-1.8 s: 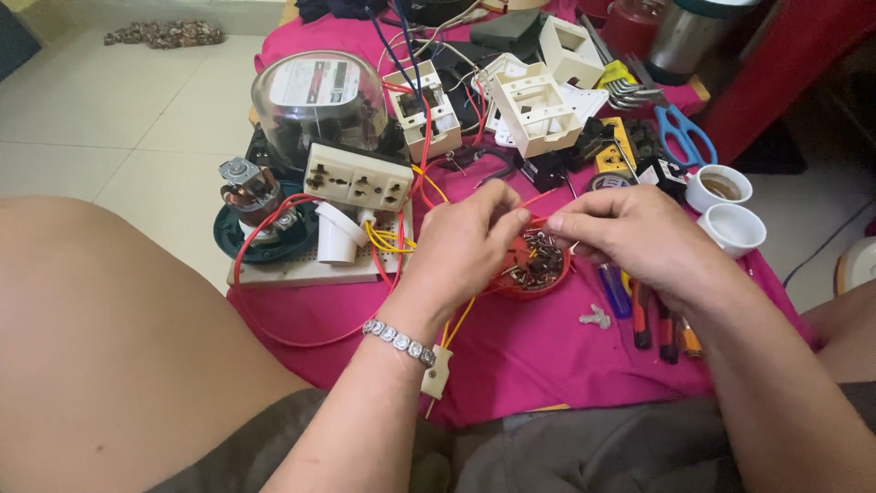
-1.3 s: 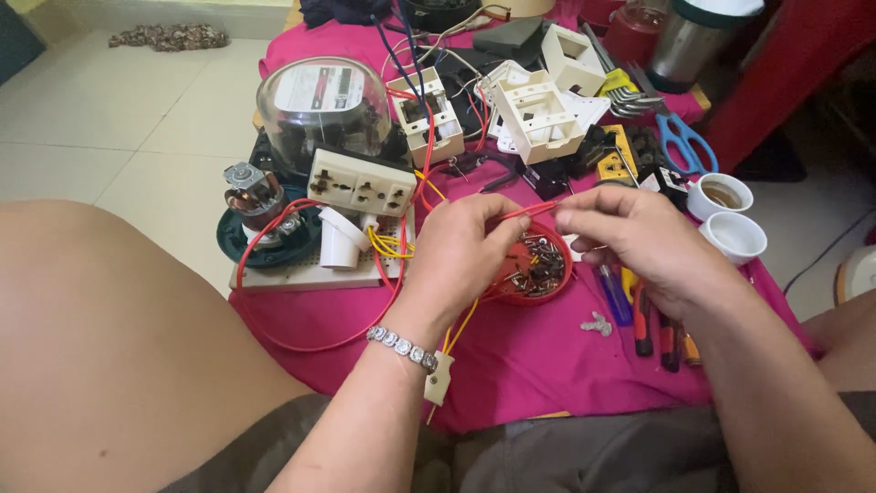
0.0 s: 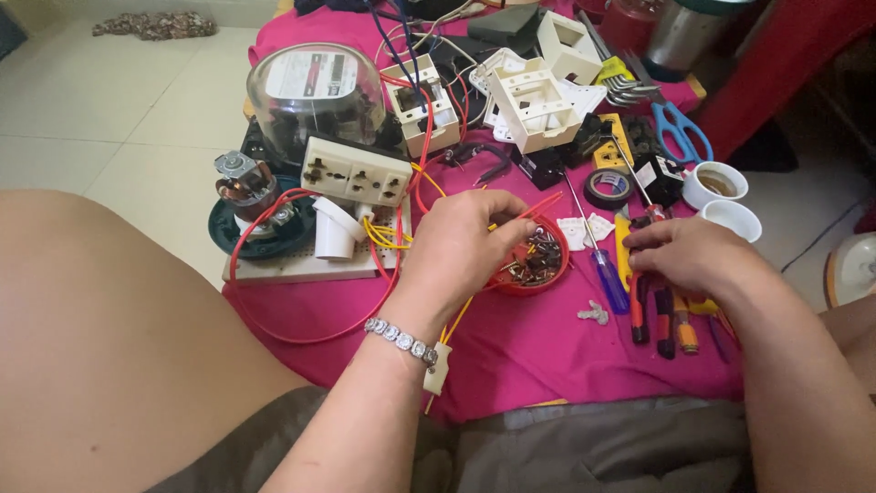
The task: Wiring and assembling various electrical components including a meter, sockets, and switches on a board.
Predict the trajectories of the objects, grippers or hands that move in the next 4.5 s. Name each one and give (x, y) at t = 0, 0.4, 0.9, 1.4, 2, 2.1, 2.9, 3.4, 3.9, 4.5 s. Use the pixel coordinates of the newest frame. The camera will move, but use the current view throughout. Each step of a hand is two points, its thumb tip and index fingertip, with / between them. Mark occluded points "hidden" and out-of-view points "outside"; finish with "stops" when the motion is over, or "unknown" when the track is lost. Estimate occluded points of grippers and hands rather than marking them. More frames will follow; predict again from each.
red electrical wire pair: (537, 207) (537, 208) (538, 203) (523, 185) (483, 173) (462, 169) (478, 172) (480, 147) (481, 159) (476, 157)
red and black pliers: (649, 282) (649, 280) (654, 278) (644, 264) (501, 244) (493, 237) (503, 214) (550, 185) (571, 219) (568, 220)
left hand: (526, 229)/(519, 223) (523, 230)/(522, 222) (526, 226)/(521, 214) (516, 206)/(518, 201) (520, 188)/(510, 212) (493, 172)/(498, 200) (543, 188)/(490, 166) (502, 157)/(503, 149) (501, 173)/(503, 178) (495, 167)/(495, 176)
right hand: (635, 261)/(629, 247) (639, 248)/(644, 243) (681, 253)/(687, 264) (636, 280)/(660, 297) (505, 267)/(514, 255) (525, 247)/(530, 244) (498, 282)/(502, 222) (537, 238)/(528, 211) (569, 264)/(551, 240) (567, 265)/(553, 246)

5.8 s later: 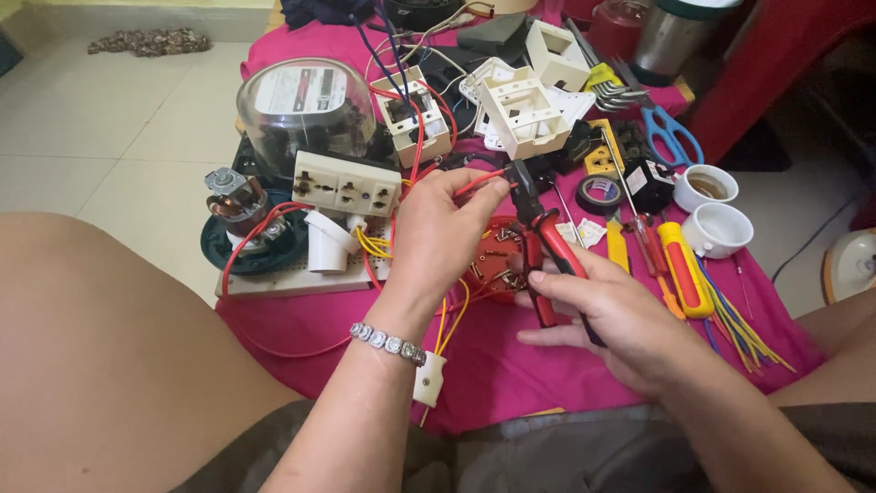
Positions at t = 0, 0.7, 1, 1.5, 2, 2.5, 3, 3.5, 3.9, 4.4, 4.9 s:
left hand: (499, 190)/(493, 191) (494, 194)/(497, 203) (499, 199)/(501, 205) (501, 201)/(502, 209) (504, 207)/(505, 201) (501, 206)/(504, 206) (496, 197)/(502, 206) (492, 192)/(501, 209) (491, 189)/(504, 208) (493, 188)/(507, 207) (495, 200)/(495, 207)
right hand: (541, 276)/(521, 261) (537, 283)/(543, 233) (529, 287)/(545, 233) (525, 291)/(523, 247) (544, 292)/(543, 246) (535, 291)/(525, 261) (527, 277)/(527, 251) (524, 274)/(522, 250) (520, 270)/(514, 264) (518, 266)/(513, 257) (528, 272)/(521, 267)

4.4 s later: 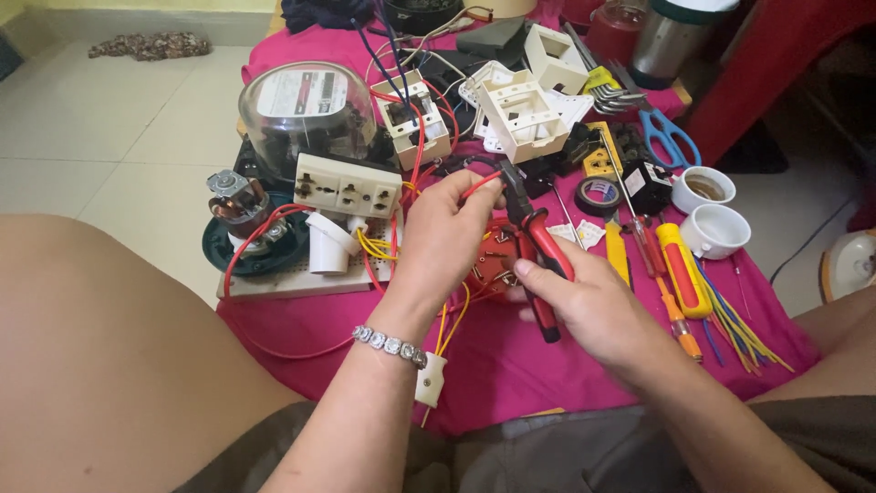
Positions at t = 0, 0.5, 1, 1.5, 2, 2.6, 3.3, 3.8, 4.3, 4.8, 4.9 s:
red electrical wire pair: (476, 186) (479, 193) (483, 197) (486, 201) (486, 198) (475, 181) (475, 180) (468, 173) (462, 173) (455, 171) (454, 172)
left hand: (493, 187)/(506, 207) (495, 199)/(494, 207) (495, 204)/(496, 209) (496, 209)/(496, 209) (493, 204)/(497, 204) (495, 189)/(496, 193) (487, 181)/(500, 200) (480, 173)/(493, 209) (478, 170)/(492, 203) (472, 168)/(489, 198) (471, 167)/(488, 199)
right hand: (517, 266)/(512, 256) (527, 271)/(521, 266) (527, 278)/(522, 265) (529, 278)/(522, 272) (526, 274)/(519, 268) (523, 251)/(505, 251) (520, 258)/(513, 255) (525, 250)/(499, 256) (529, 250)/(500, 253) (533, 246)/(488, 242) (537, 243)/(493, 243)

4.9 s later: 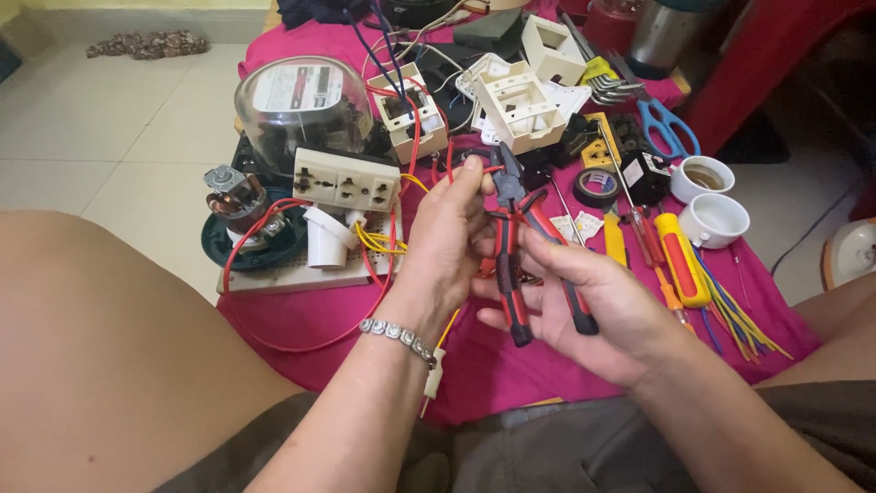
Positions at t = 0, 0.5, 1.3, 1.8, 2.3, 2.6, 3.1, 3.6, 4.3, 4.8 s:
red electrical wire pair: (450, 164) (468, 164) (450, 146) (447, 156) (452, 159) (458, 164) (456, 164) (457, 163) (450, 156) (444, 154)
red and black pliers: (516, 212) (532, 211) (537, 220) (523, 276) (519, 279) (523, 276) (522, 277) (523, 275) (525, 270) (516, 271)
left hand: (467, 160)/(485, 191) (493, 169)/(492, 193) (452, 162)/(471, 162) (444, 163)/(462, 158) (438, 166)/(457, 163) (443, 169)/(461, 168) (443, 169)/(462, 169) (441, 170)/(459, 168) (441, 166)/(477, 162) (442, 164)/(471, 161)
right hand: (535, 235)/(490, 236) (536, 235)/(510, 231) (540, 260)/(522, 252) (533, 312)/(515, 315) (535, 323)/(510, 314) (541, 319)/(515, 310) (537, 318)/(509, 309) (536, 319)/(515, 317) (533, 313)/(512, 304) (526, 314)/(507, 306)

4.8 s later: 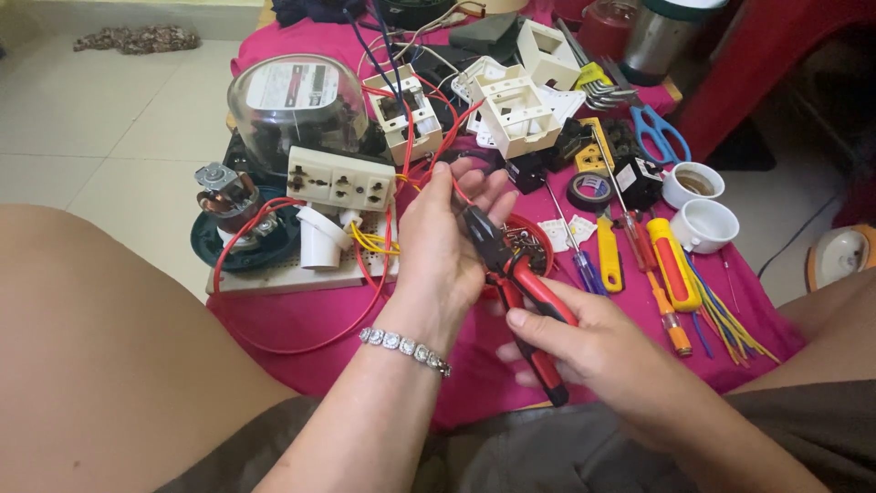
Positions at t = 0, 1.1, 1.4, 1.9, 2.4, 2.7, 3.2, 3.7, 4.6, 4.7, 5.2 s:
red electrical wire pair: (438, 157) (437, 163) (438, 164) (439, 164) (419, 165) (415, 167) (416, 174) (424, 176) (482, 169) (482, 169) (463, 161)
red and black pliers: (509, 275) (503, 283) (503, 282) (500, 281) (495, 277) (492, 275) (493, 282) (492, 287) (566, 238) (550, 238) (513, 227)
left hand: (436, 167)/(465, 164) (432, 173)/(462, 168) (434, 173)/(462, 166) (438, 175)/(467, 172) (425, 177)/(452, 172) (421, 181)/(442, 178) (424, 188)/(442, 183) (425, 189)/(443, 186) (477, 183)/(470, 180) (478, 182)/(469, 177) (473, 192)/(478, 191)
right hand: (519, 319)/(500, 311) (517, 326)/(492, 321) (516, 323)/(490, 320) (512, 322)/(491, 319) (503, 319)/(488, 321) (498, 320)/(486, 323) (498, 329)/(480, 316) (493, 341)/(489, 297) (573, 272)/(548, 266) (551, 274)/(536, 277) (504, 278)/(515, 243)

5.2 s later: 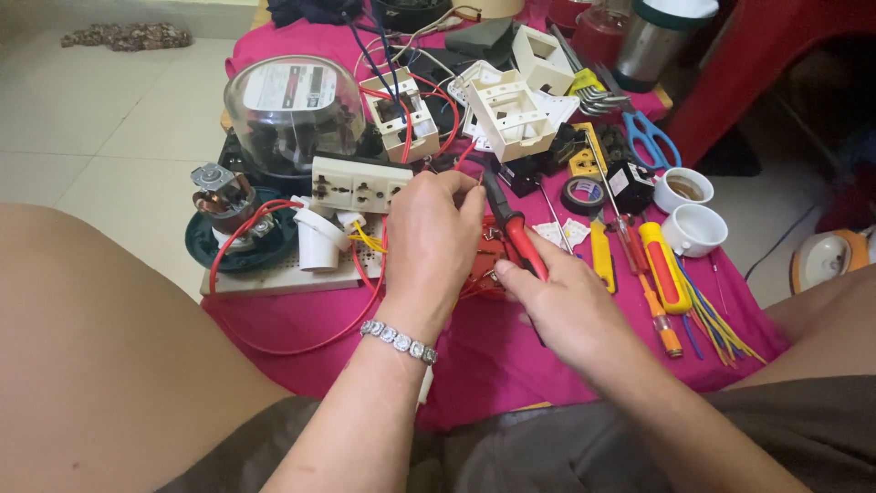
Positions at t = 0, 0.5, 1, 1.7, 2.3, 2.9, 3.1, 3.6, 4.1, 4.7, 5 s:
red electrical wire pair: (463, 162) (457, 167) (465, 170) (473, 177) (468, 182) (472, 182) (473, 182) (527, 191) (469, 172) (487, 182) (496, 175)
red and black pliers: (511, 227) (503, 233) (539, 216) (514, 234) (511, 239) (512, 241) (513, 240) (563, 221) (529, 234) (519, 234) (516, 227)
left hand: (472, 192)/(477, 192) (472, 199)/(473, 206) (477, 195)/(479, 192) (479, 207)/(481, 203) (479, 212)/(480, 216) (483, 216)/(485, 217) (484, 216)/(486, 218) (522, 225)/(520, 234) (473, 201)/(477, 197) (479, 204)/(484, 205) (477, 199)/(488, 205)
right hand: (502, 277)/(512, 244) (493, 269)/(496, 254) (525, 245)/(526, 237) (504, 282)/(517, 246) (495, 269)/(495, 261) (492, 276)/(504, 257) (490, 275)/(500, 256) (528, 240)/(546, 229) (521, 269)/(521, 243) (506, 281)/(518, 239) (502, 282)/(520, 232)

